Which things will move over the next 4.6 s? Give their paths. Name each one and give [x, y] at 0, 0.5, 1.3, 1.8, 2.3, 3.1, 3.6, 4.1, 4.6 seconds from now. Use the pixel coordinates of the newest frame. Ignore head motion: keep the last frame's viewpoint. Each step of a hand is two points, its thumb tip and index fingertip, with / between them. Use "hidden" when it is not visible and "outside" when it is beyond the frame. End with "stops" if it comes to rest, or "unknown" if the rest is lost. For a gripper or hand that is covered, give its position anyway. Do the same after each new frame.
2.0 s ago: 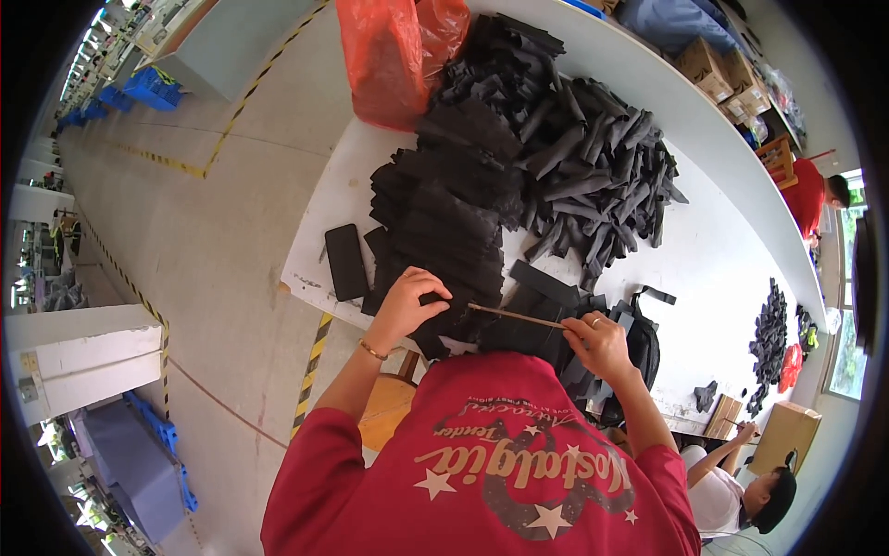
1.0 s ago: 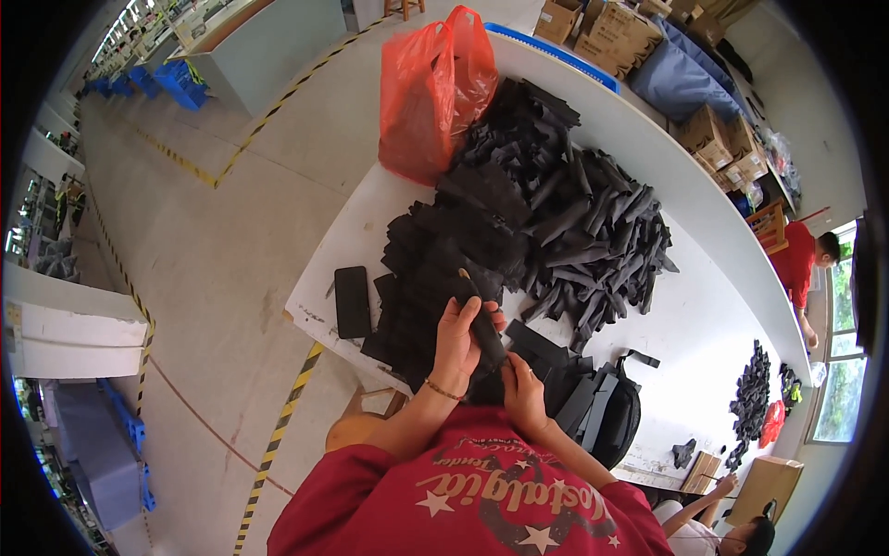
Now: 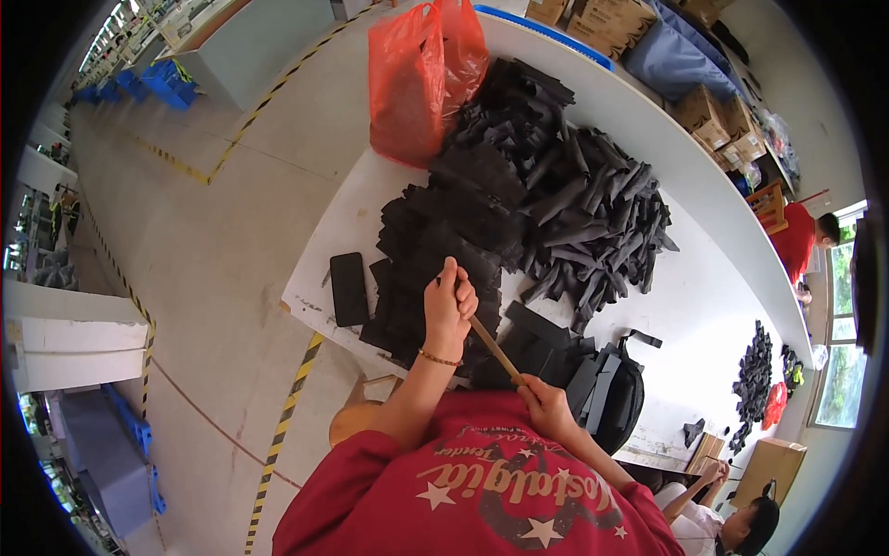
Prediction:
flat wooden stick: [490, 343] [537, 277] [657, 229] [617, 223] [578, 245] [579, 254] [671, 180] [551, 324] [534, 341]
black fabric sleeve: [453, 288] [513, 304] [568, 292] [550, 300] [532, 312] [529, 320] [634, 149] hidden hidden
left hand: [448, 257]/[463, 279] [462, 253]/[475, 267] [547, 325]/[546, 343] [544, 275]/[548, 276] [491, 223]/[500, 234] [526, 275]/[534, 282] [447, 299]/[445, 295] [486, 326]/[484, 323] [479, 319]/[477, 314]
right hand: [522, 389]/[520, 377] [528, 333]/[534, 331] [604, 258]/[594, 263] [573, 267]/[563, 269] [543, 301]/[542, 299] [547, 302]/[544, 299] [654, 212]/[644, 210] [584, 352]/[584, 345] [581, 365]/[580, 356]

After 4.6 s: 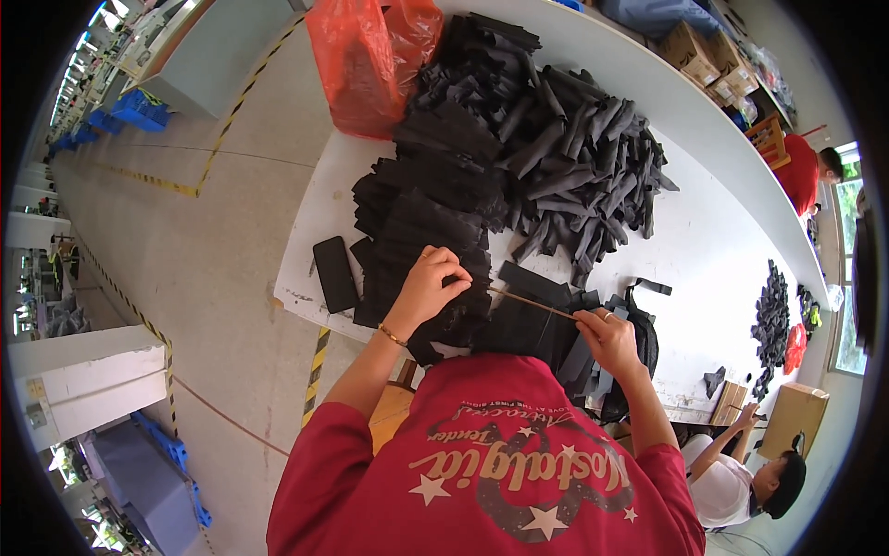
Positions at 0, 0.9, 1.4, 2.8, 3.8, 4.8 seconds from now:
flat wooden stick: [531, 303] [490, 275] [507, 312] [634, 186] [566, 196] [572, 180]
black fabric sleeve: [447, 282] [481, 267] [475, 264] [553, 248] [524, 277] hidden
left hand: [467, 286]/[464, 281] [477, 246]/[481, 253] [460, 225]/[466, 233] [537, 286]/[536, 308] [515, 215]/[526, 232] [454, 252]/[457, 240]
right hand: [583, 324]/[581, 315] [514, 316]/[517, 296] [536, 355]/[533, 342] [573, 223]/[575, 226] [540, 254]/[535, 252] [604, 223]/[596, 221]

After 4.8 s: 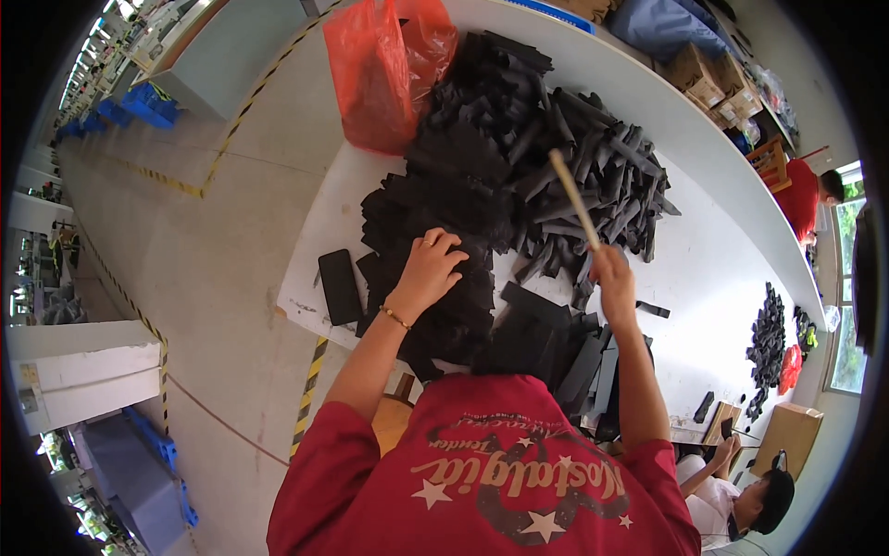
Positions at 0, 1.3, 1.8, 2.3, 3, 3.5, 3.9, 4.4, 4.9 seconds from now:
flat wooden stick: [578, 206] [530, 294] [490, 287] [513, 342] [521, 247] [672, 175] [594, 202] [593, 226] [687, 186]
black fabric sleeve: hidden [536, 297] [484, 284] [460, 270] [529, 287] [578, 269] [547, 284] [532, 298] [597, 218]
left hand: [460, 272]/[463, 260] [539, 311]/[544, 302] [486, 266]/[494, 268] [455, 232]/[470, 239] [540, 282]/[538, 260] [545, 343]/[539, 358] [545, 259]/[546, 260] [471, 193]/[485, 199] [546, 337]/[540, 350]
right hand: [607, 249]/[599, 246] [546, 324]/[547, 311] [514, 326]/[516, 316] [545, 386]/[553, 386] [537, 295]/[536, 290] [622, 220]/[612, 228] [555, 262]/[558, 268] [548, 278]/[551, 275] [630, 196]/[625, 201]

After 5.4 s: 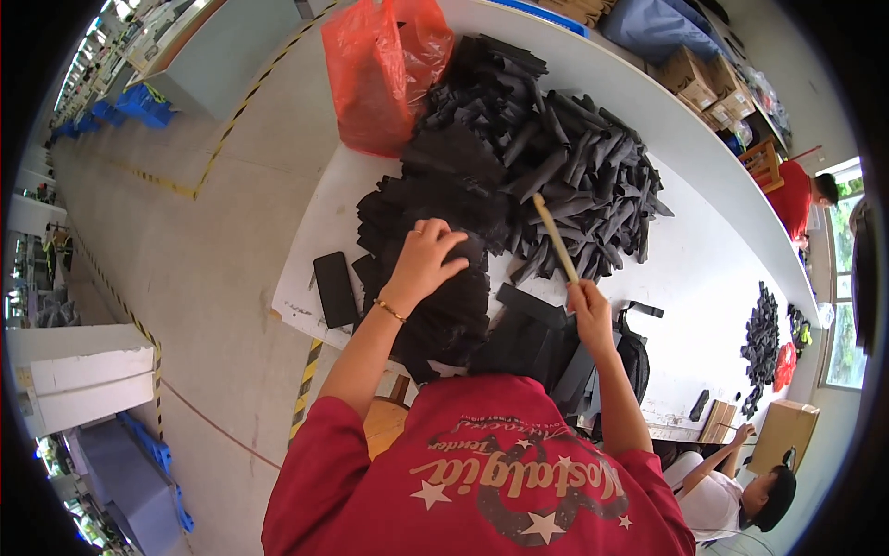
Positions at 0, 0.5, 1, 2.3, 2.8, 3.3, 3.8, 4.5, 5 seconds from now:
flat wooden stick: [558, 245] [534, 278] [524, 274] [485, 329] [543, 238] [634, 182] [586, 187] [565, 206] [568, 211]
black fabric sleeve: hidden hidden [449, 242] [444, 267] [502, 284] [562, 274] [534, 276] [520, 293] hidden
left hand: [459, 260]/[464, 239] [465, 265]/[466, 252] [462, 246]/[459, 240] [431, 217]/[445, 222] [483, 227]/[488, 226] [551, 308]/[549, 328] [535, 259]/[534, 253] [483, 221]/[498, 230] [449, 272]/[451, 252]
right hand: [575, 285]/[572, 289] [559, 312]/[560, 310] [563, 306]/[565, 302] [520, 374]/[520, 370] [524, 290]/[526, 286] [586, 229]/[581, 237] [558, 246]/[554, 253] [536, 259]/[540, 266] [589, 255]/[583, 254]

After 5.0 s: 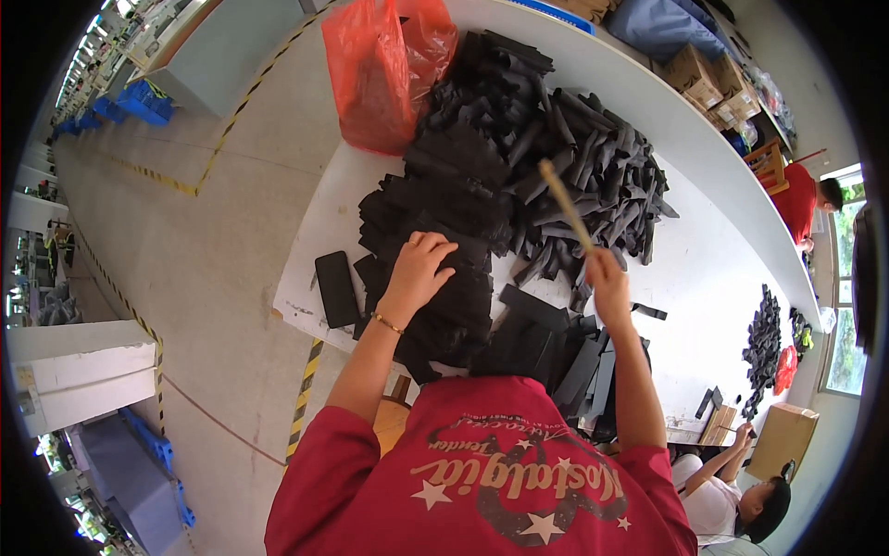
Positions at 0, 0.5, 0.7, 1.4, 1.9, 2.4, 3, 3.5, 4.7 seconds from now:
flat wooden stick: [571, 213] [531, 275] [533, 279] [538, 281] [483, 276] [490, 303] [547, 251] [641, 190] hidden
black fabric sleeve: hidden [454, 236] [462, 240] [461, 244] [480, 274] [472, 271] [507, 291] [567, 276] hidden
left hand: [450, 274]/[452, 254] [473, 243]/[472, 237] [477, 241]/[476, 241] [482, 243]/[482, 241] [482, 250]/[479, 240] [462, 232]/[467, 239] [478, 230]/[487, 235] [548, 313]/[546, 334] [461, 279]/[461, 263]
right hand: [592, 258]/[586, 256] [562, 308]/[565, 302] [566, 311]/[568, 304] [576, 309]/[577, 302] [519, 308]/[516, 291] [507, 336]/[510, 335] [525, 302]/[531, 298] [592, 234]/[586, 244] [635, 220]/[619, 222]

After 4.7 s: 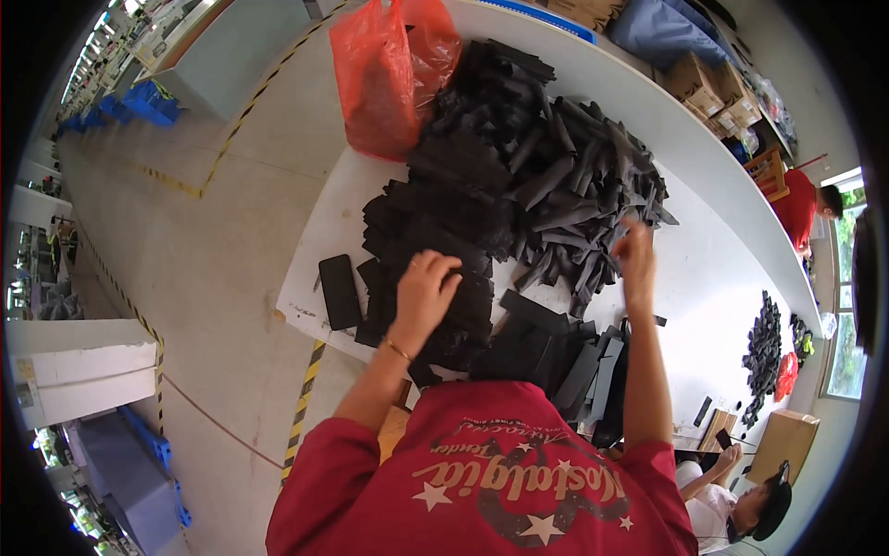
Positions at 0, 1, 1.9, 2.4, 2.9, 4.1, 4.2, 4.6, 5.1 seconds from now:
flat wooden stick: hidden [490, 295] [475, 317] [494, 329] [517, 344] [571, 222] [568, 226] [545, 231] [565, 200]
black fabric sleeve: hidden [445, 279] [451, 283] [474, 277] [455, 286] [525, 294] [525, 293] [515, 297] [610, 165]
left hand: [463, 283]/[463, 267] [454, 293]/[455, 290] [450, 247]/[459, 257] [473, 266]/[489, 274] [416, 234]/[428, 242] [493, 231]/[504, 237] [498, 233]/[509, 242] [501, 235]/[507, 251] [454, 284]/[453, 277]
right hand: [635, 226]/[619, 228] [516, 313]/[515, 302] [504, 356]/[506, 349] [516, 365]/[517, 363] [533, 374]/[540, 369] [541, 283]/[542, 284] [541, 284]/[541, 284] [533, 285]/[534, 285] [594, 242]/[592, 239]

